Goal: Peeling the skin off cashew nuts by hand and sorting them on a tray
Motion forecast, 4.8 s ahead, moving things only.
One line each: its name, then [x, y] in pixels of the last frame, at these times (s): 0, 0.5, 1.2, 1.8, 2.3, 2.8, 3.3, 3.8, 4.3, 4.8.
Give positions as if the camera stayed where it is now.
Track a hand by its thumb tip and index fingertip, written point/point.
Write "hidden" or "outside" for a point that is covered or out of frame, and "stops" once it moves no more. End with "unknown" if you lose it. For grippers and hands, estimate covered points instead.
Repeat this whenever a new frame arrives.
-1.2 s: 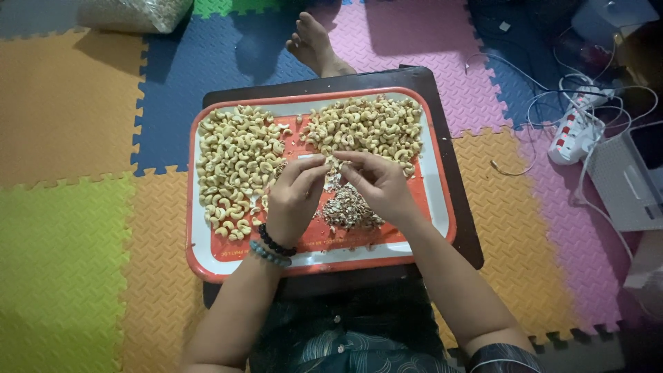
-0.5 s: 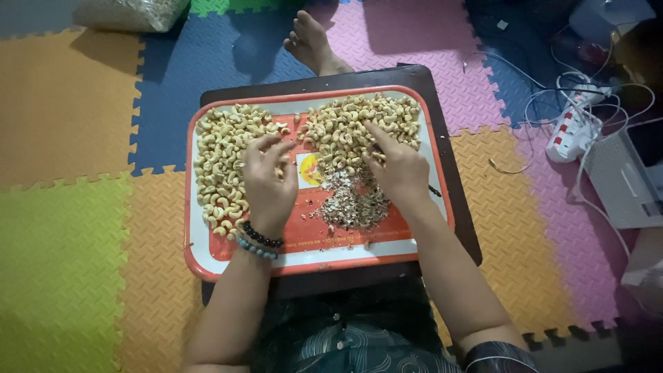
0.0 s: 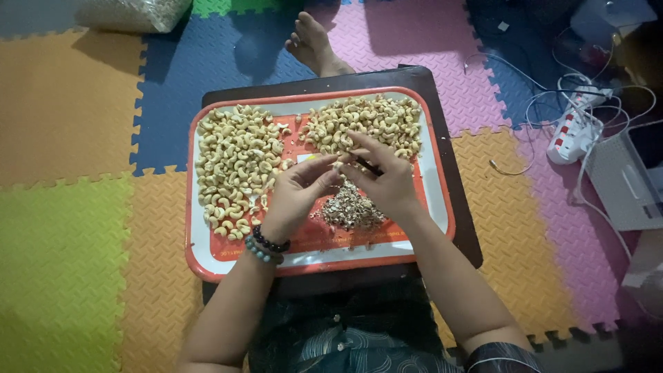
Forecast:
small dark peeling knife: [368, 166] [364, 179] [376, 183] [376, 185] [372, 186] stops
pale cashew nut: [338, 166] [324, 161] [330, 167] [329, 166] [329, 165] [329, 164] [330, 165] [322, 164] stops
left hand: [335, 172]/[335, 154] [326, 170]/[324, 149] [331, 175]/[328, 161] [331, 174]/[327, 159] [333, 175]/[328, 157] [334, 174]/[330, 156] [333, 172]/[330, 157] [319, 166]/[320, 156] [326, 172]/[316, 152] [332, 174]/[319, 157]
right hand: [340, 168]/[349, 131] [340, 170]/[331, 151] [340, 170]/[332, 161] stops

